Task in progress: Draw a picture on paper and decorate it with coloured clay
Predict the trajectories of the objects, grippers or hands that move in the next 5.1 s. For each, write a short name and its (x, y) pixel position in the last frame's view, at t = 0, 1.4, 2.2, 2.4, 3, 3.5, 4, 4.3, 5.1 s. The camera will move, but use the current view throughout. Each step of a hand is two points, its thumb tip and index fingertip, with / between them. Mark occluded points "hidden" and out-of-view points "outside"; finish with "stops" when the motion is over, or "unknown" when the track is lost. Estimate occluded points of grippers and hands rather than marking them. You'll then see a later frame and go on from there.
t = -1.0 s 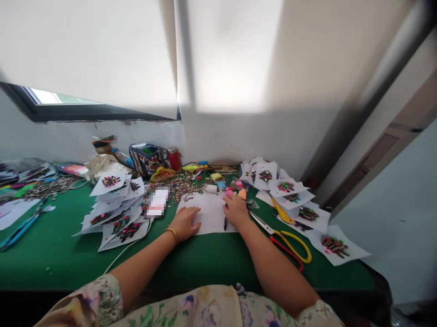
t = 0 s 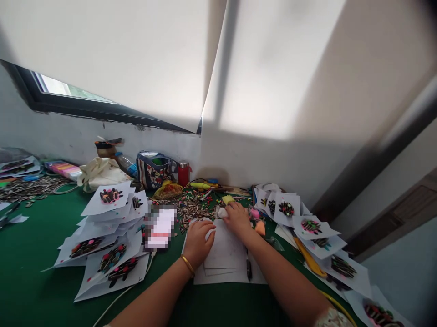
packet of white clay: (222, 213) (227, 241) (229, 245) (228, 246) (232, 246) (234, 245) (233, 245) (234, 246) (231, 243)
left hand: (213, 232)/(216, 228) (226, 242)/(227, 240) (222, 242)/(220, 246) (222, 244)/(220, 247) (224, 246)/(230, 242) (224, 245)/(229, 239) (223, 243)/(227, 240) (226, 247)/(230, 243) (223, 241)/(225, 241)
right hand: (225, 217)/(225, 211) (226, 243)/(223, 235) (226, 246)/(223, 236) (226, 248)/(222, 238) (228, 249)/(224, 242) (230, 247)/(225, 241) (229, 246)/(225, 244) (229, 244)/(225, 247) (229, 245)/(225, 239)

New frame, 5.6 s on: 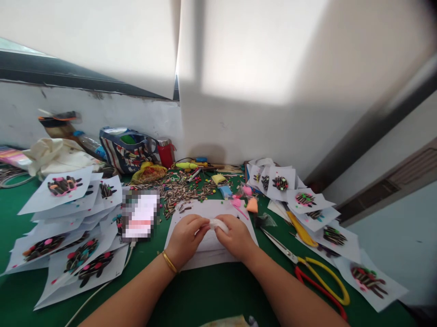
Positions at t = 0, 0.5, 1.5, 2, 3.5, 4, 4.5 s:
packet of white clay: (219, 224) (218, 225) (225, 221) (222, 207) (217, 208) stops
left hand: (209, 226)/(210, 223) (210, 226)/(210, 225) (204, 220)/(206, 210) (208, 223)/(207, 220) (213, 228)/(210, 239) stops
right hand: (217, 228)/(213, 222) (215, 229)/(211, 223) (227, 212)/(220, 215) (225, 212)/(222, 202) (212, 235)/(208, 228) (215, 231)/(208, 226) (213, 234)/(207, 227)

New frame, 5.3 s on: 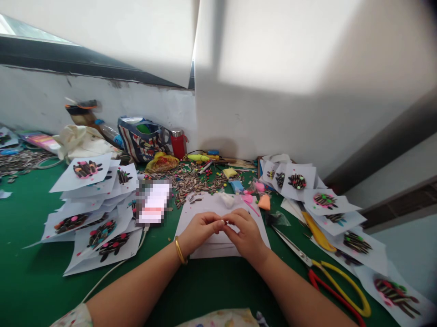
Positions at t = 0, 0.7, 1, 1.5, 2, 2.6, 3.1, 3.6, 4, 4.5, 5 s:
right hand: (223, 225)/(221, 221) (222, 227)/(219, 218) (222, 226)/(218, 218) (225, 224)/(222, 218) (220, 230)/(217, 219) (220, 228)/(218, 222) (225, 224)/(220, 221) (224, 224)/(220, 225) (219, 229)/(218, 227) (219, 230)/(219, 230) (220, 228)/(219, 230)

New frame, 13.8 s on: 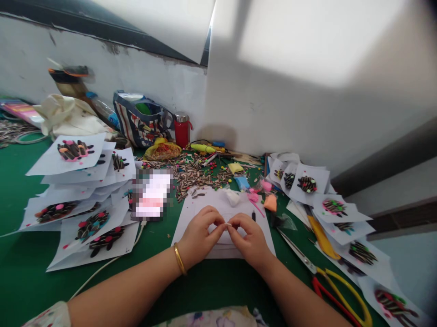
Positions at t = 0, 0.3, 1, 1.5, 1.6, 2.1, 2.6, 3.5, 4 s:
left hand: (226, 225)/(224, 229) (227, 225)/(227, 223) (228, 224)/(226, 225) (227, 225)/(227, 217) (227, 225)/(226, 224) (227, 226)/(225, 226) (227, 223)/(223, 228) (226, 223)/(226, 220) (228, 227)/(226, 226)

